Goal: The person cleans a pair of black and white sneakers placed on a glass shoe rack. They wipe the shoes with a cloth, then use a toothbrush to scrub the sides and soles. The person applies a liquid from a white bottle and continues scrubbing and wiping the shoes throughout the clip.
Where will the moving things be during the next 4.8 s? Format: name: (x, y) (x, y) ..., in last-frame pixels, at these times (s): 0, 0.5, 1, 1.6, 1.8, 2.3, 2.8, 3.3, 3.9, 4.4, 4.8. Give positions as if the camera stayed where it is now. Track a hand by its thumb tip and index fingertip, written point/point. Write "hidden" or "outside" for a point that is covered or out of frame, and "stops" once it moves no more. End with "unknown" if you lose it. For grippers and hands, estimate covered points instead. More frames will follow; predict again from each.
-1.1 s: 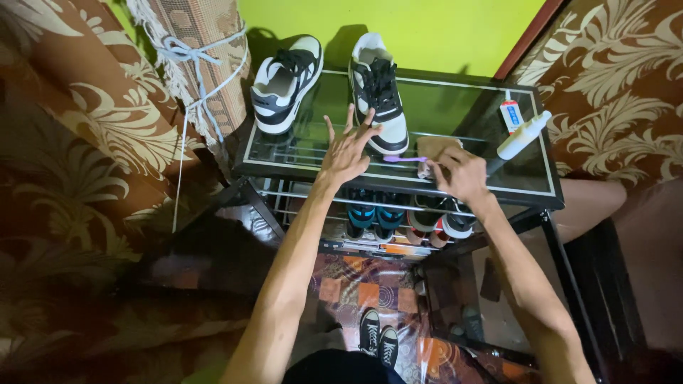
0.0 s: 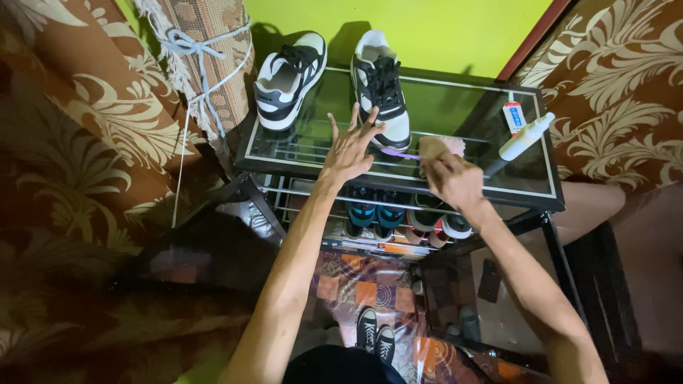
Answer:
purple toothbrush: (416, 157) (433, 162) (476, 134) (476, 144) stops
small pale pink cloth: (443, 148) (443, 148) (443, 148) (438, 155) (438, 153) (423, 163) (406, 153) (409, 151) (444, 149) (418, 149) (438, 140)
right hand: (430, 169)/(433, 166) (445, 170)/(451, 169) (478, 145)/(478, 143) (436, 155)/(443, 147) (423, 163)/(420, 149) (423, 172)/(408, 161) (398, 166)/(387, 155) (407, 163)/(391, 151) (435, 157)/(422, 147) (413, 158)/(402, 154) (431, 147)/(424, 137)

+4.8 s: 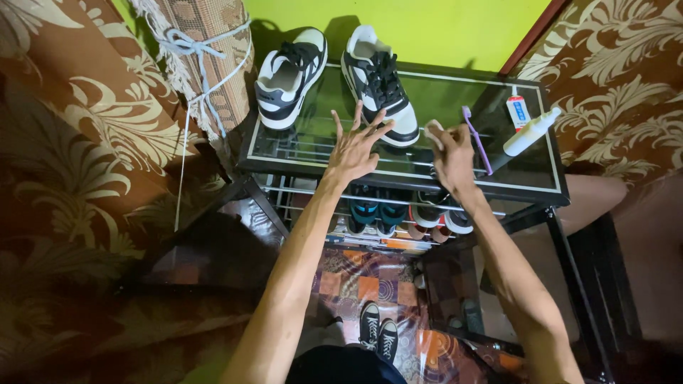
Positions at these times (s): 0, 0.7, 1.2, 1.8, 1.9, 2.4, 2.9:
small pale pink cloth: (440, 134) (439, 134) (420, 149) (451, 135) stops
left hand: (371, 155)/(394, 122) (372, 155)/(394, 121) (373, 155)/(393, 121) (362, 75)/(361, 45) (361, 63)/(372, 34) (349, 76)/(366, 50) (359, 94)/(358, 76)
right hand: (433, 142)/(426, 131) (427, 141)/(424, 137) (418, 158)/(418, 157) (439, 146)/(444, 131) (438, 148)/(445, 134) (444, 153)/(449, 141) (445, 149)/(451, 140)

